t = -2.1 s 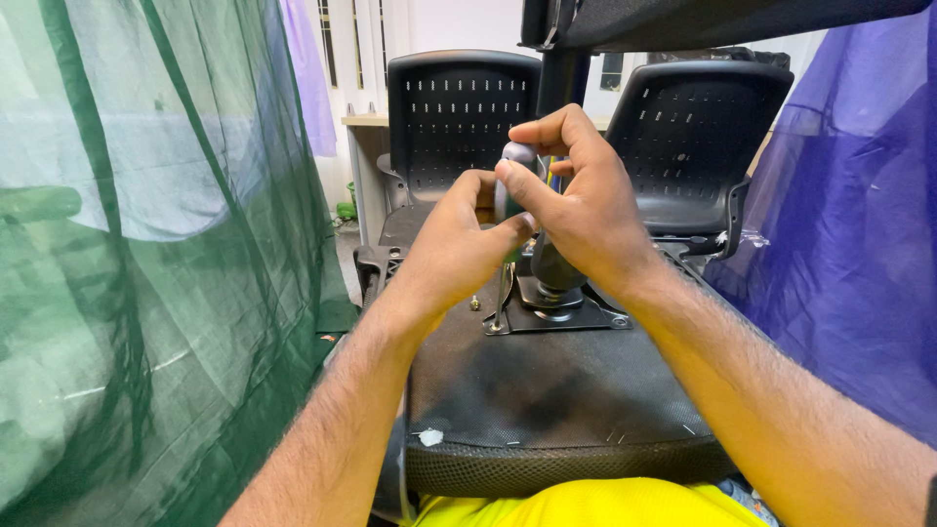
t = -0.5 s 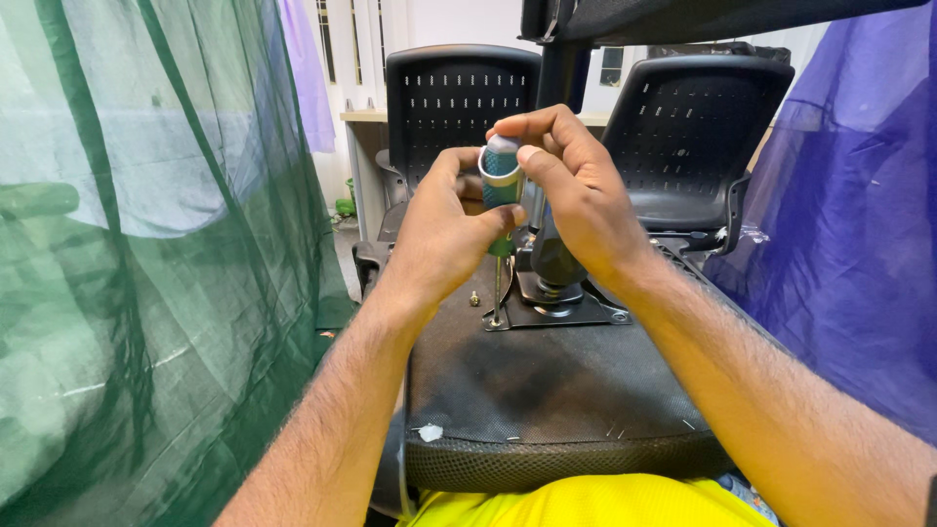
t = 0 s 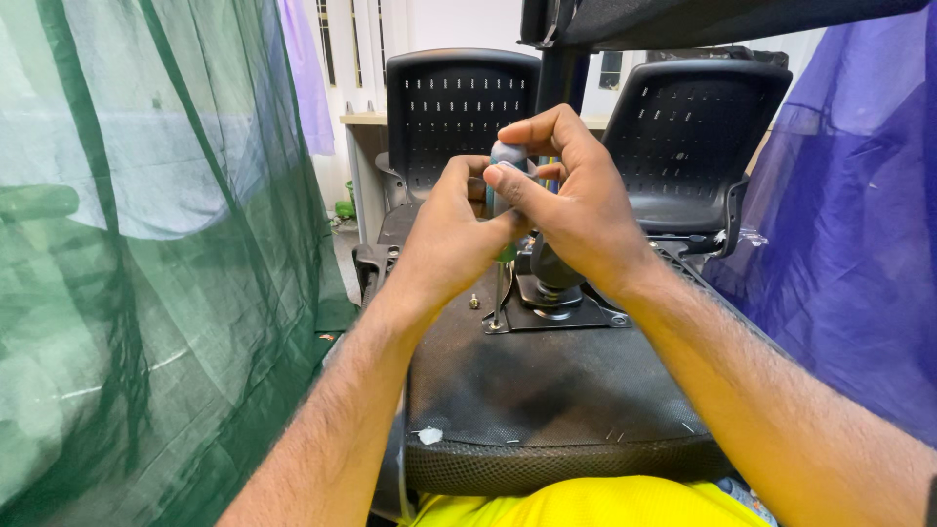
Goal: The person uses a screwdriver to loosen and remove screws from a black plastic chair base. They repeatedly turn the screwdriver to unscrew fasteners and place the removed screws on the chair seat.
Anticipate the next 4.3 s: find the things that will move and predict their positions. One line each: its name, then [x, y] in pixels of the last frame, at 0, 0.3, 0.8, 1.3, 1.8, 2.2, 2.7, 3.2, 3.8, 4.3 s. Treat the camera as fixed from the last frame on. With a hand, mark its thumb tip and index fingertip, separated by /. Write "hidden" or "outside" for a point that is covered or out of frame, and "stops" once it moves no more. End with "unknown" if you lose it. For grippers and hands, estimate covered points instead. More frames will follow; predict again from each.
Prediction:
left hand: [534, 207]/[500, 171] [515, 213]/[501, 161] [528, 217]/[488, 191] [511, 217]/[501, 157] [526, 219]/[486, 164] [524, 206]/[503, 153] [524, 218]/[487, 162] [531, 211]/[493, 165] [514, 215]/[498, 167] [524, 221]/[487, 198]
right hand: [492, 174]/[505, 142] [532, 158]/[511, 139] [480, 183]/[510, 145] [531, 156]/[510, 134] [486, 179]/[512, 137] [514, 156]/[515, 139] [492, 173]/[515, 142] [502, 169]/[518, 143] [524, 152]/[505, 141] [486, 173]/[513, 137]

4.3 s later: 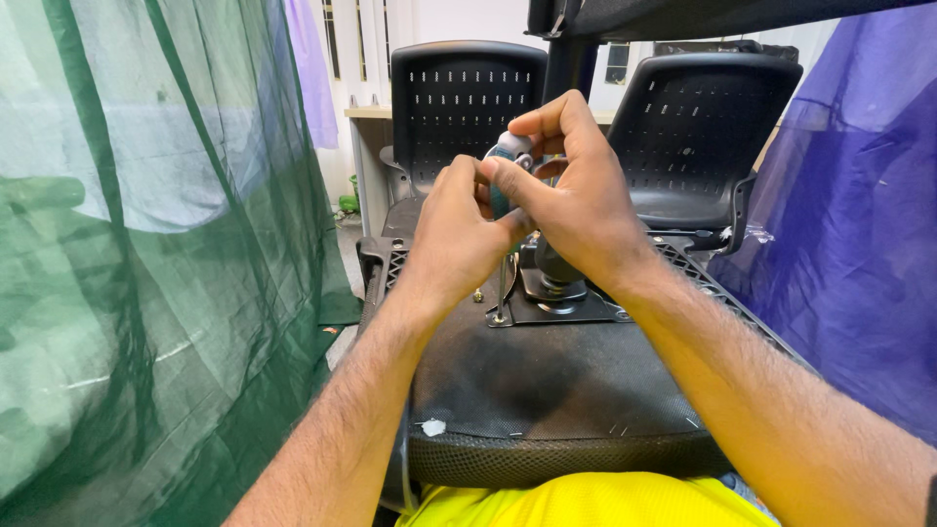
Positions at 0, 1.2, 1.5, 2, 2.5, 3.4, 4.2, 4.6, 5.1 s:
left hand: [528, 218]/[491, 194] [526, 204]/[500, 155] [510, 204]/[494, 148] [533, 212]/[494, 164] [508, 204]/[503, 156] [523, 205]/[518, 178] [543, 219]/[505, 184] [512, 205]/[513, 178] [534, 213]/[490, 187]
right hand: [490, 169]/[518, 133] [503, 170]/[501, 134] [527, 159]/[497, 135] [479, 183]/[502, 143] [540, 156]/[513, 132] [520, 155]/[514, 130] [490, 167]/[506, 138] [527, 154]/[504, 138] [481, 165]/[514, 138]

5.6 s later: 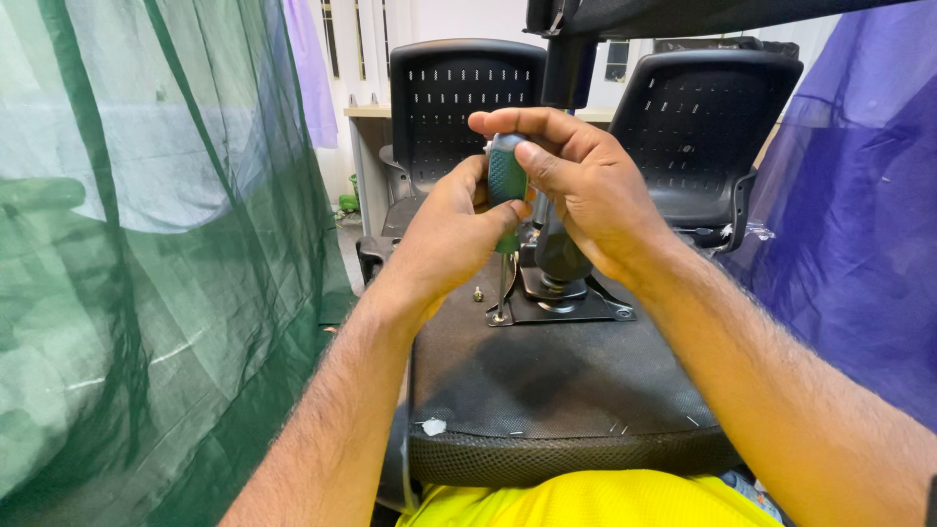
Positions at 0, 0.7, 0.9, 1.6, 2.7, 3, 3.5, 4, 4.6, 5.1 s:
left hand: [521, 209]/[515, 182] [541, 213]/[483, 196] [527, 199]/[505, 171] [532, 216]/[479, 188] [539, 222]/[485, 198] [520, 215]/[520, 193] [531, 211]/[483, 194] [524, 202]/[521, 184] [536, 213]/[479, 196] [519, 209]/[525, 188]
right hand: [520, 146]/[489, 124] [496, 165]/[499, 146] [512, 151]/[498, 136] [485, 172]/[513, 136] [508, 164]/[519, 145] [525, 146]/[508, 135] [484, 175]/[510, 135] [518, 150]/[505, 130] [484, 167]/[503, 137] [524, 142]/[507, 124]

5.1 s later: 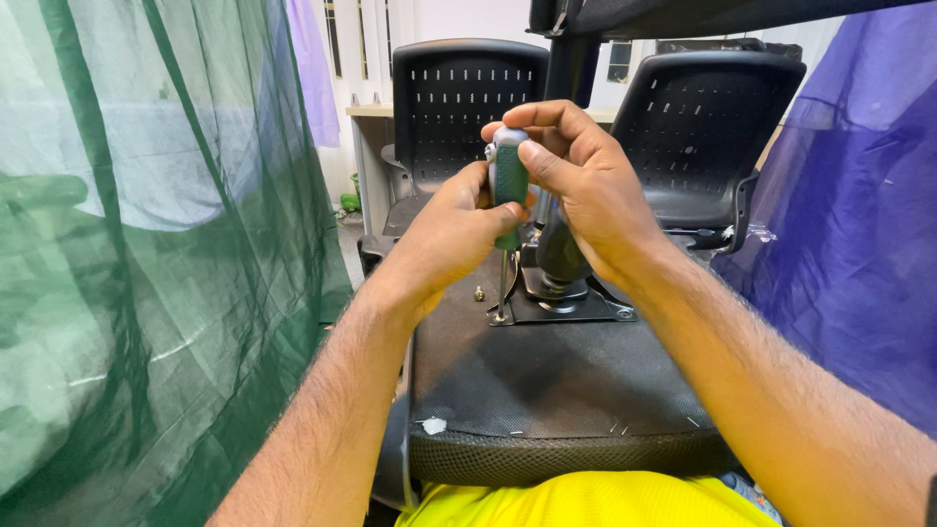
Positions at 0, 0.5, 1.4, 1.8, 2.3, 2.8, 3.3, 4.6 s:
left hand: [520, 208]/[525, 187] [540, 217]/[482, 196] [530, 213]/[494, 193] [545, 210]/[508, 174] [532, 215]/[506, 191] [548, 211]/[503, 189] [533, 214]/[512, 189] [528, 220]/[495, 186]
right hand: [525, 141]/[508, 123] [490, 161]/[511, 132] [492, 168]/[511, 133] [519, 153]/[517, 130] [522, 146]/[518, 130] [520, 162]/[521, 135] [510, 157]/[519, 133] [485, 176]/[527, 131]

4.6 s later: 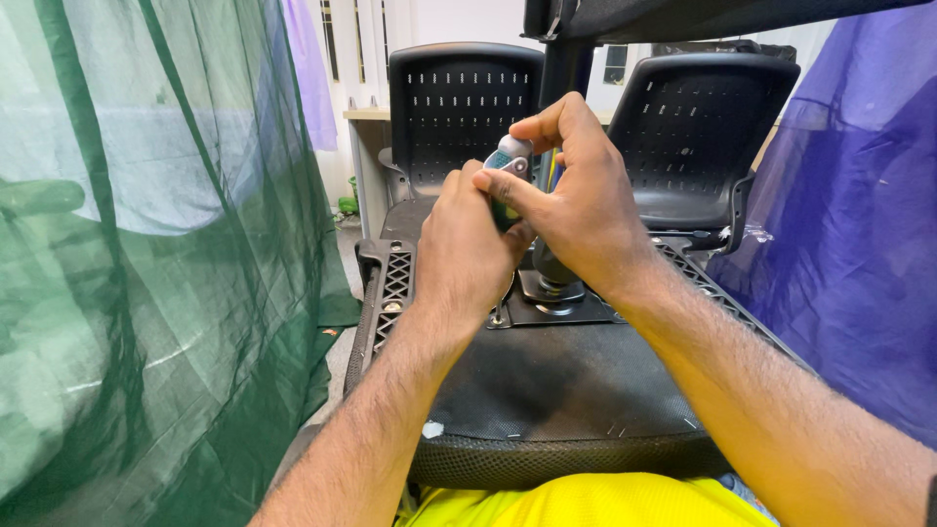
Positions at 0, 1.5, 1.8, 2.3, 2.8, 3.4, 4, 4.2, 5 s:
left hand: [528, 222]/[495, 188] [517, 213]/[518, 181] [528, 215]/[502, 187] [544, 202]/[514, 173] [538, 221]/[489, 200] [519, 213]/[511, 170] [541, 220]/[490, 197] [540, 206]/[513, 177] [542, 226]/[517, 198]
right hand: [485, 178]/[527, 133] [534, 150]/[520, 135] [512, 164]/[521, 142] [528, 149]/[528, 136] [502, 164]/[522, 137] [533, 155]/[520, 135] [490, 178]/[520, 138] [513, 164]/[519, 132] [494, 176]/[516, 141]

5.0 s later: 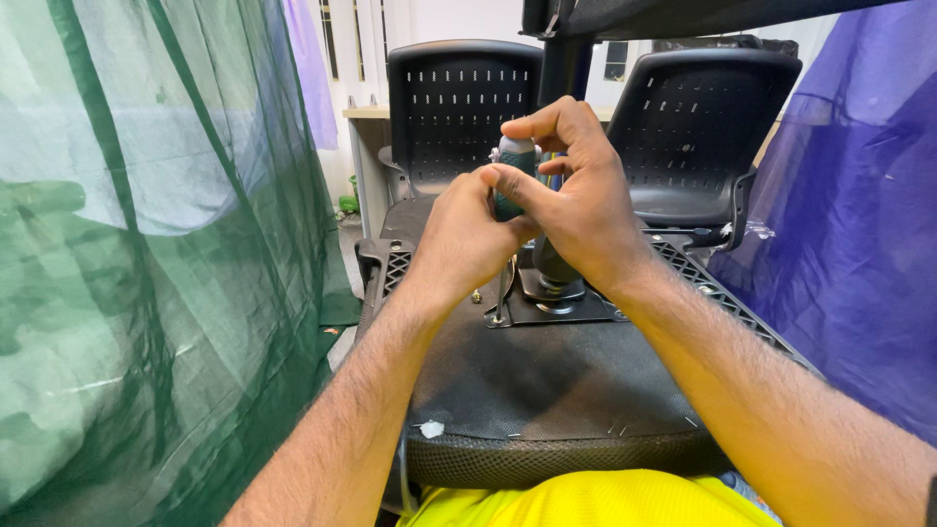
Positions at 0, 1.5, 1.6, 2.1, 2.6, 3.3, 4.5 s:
left hand: [542, 222]/[516, 195] [531, 219]/[522, 187] [534, 225]/[513, 196] [533, 208]/[521, 181] [537, 218]/[501, 196] [529, 215]/[536, 199] [545, 217]/[498, 201]
right hand: [492, 172]/[514, 136] [539, 141]/[526, 129] [520, 156]/[531, 135] [526, 154]/[529, 133] [513, 161]/[527, 133] [524, 162]/[529, 136] [504, 178]/[538, 129]

